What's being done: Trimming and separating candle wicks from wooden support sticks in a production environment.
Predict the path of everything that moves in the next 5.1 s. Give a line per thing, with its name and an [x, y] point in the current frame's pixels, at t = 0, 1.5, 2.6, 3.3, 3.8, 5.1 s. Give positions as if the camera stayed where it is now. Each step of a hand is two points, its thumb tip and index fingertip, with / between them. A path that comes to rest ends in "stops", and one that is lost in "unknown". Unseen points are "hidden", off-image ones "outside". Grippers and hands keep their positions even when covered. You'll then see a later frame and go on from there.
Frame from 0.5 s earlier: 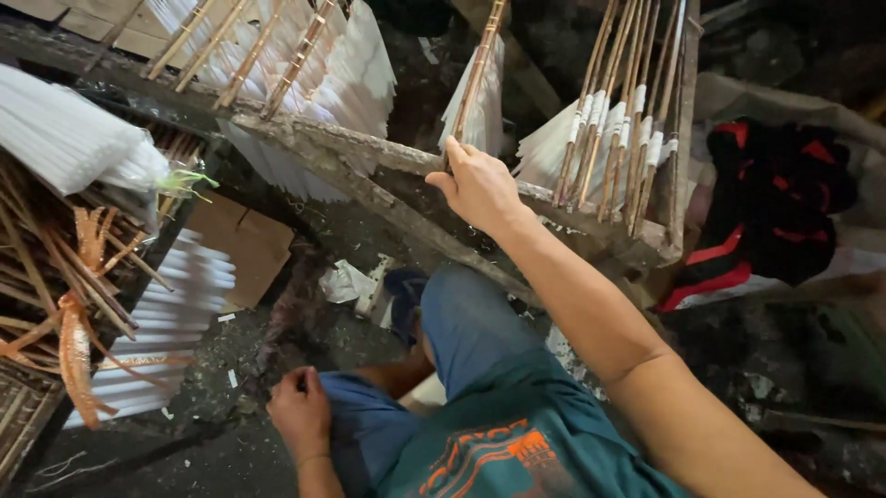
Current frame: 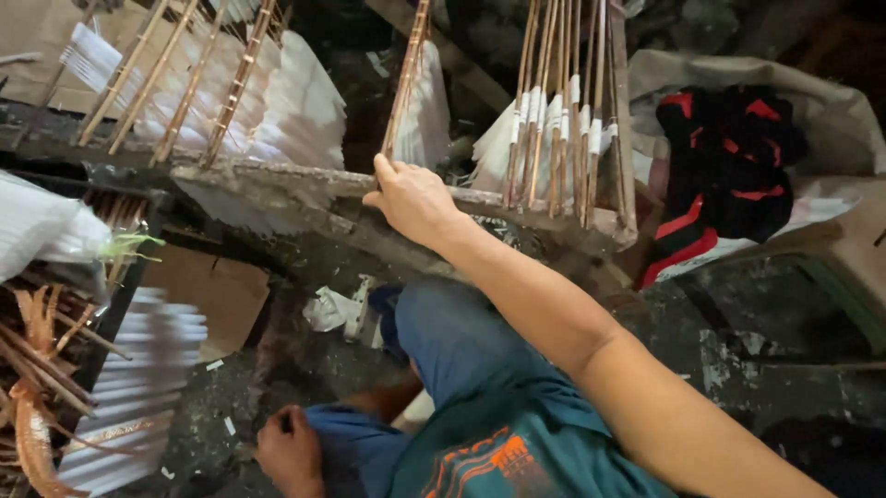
knotted bundle of orange plastic ties: [28, 394] [28, 394] [51, 460] [207, 463] [216, 487] outside
single orange plastic strip: hidden hidden hidden hidden [336, 401] [365, 359]
left hand: [296, 411]/[292, 409] [277, 418]/[264, 414] [162, 494]/[173, 494] outside [252, 434]/[271, 442] [378, 373]/[396, 395]
right hand: [366, 200]/[378, 158] [430, 340]/[434, 326] [352, 385]/[346, 371] [274, 448]/[258, 448] [382, 391]/[385, 387] [371, 362]/[354, 335]

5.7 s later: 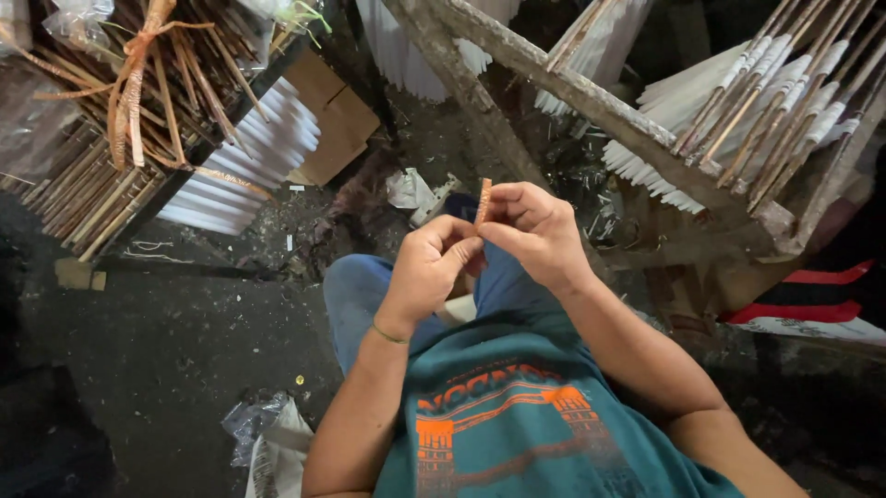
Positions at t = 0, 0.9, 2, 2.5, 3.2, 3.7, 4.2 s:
single orange plastic strip: [482, 210] [480, 211] [472, 217] [474, 213] [467, 210] [490, 242] [497, 272]
thin orange plastic strand: hidden hidden hidden hidden hidden [321, 155] outside
left hand: [486, 240]/[486, 247] [474, 226]/[483, 241] [462, 226]/[460, 222] [458, 225]/[451, 223] [453, 220]/[446, 218] [256, 109]/[255, 114] outside
right hand: [479, 227]/[486, 195] [471, 232]/[479, 185] [472, 223]/[476, 196] [470, 223]/[475, 186] [474, 216]/[476, 186] [538, 243]/[536, 227] [509, 260]/[505, 249]

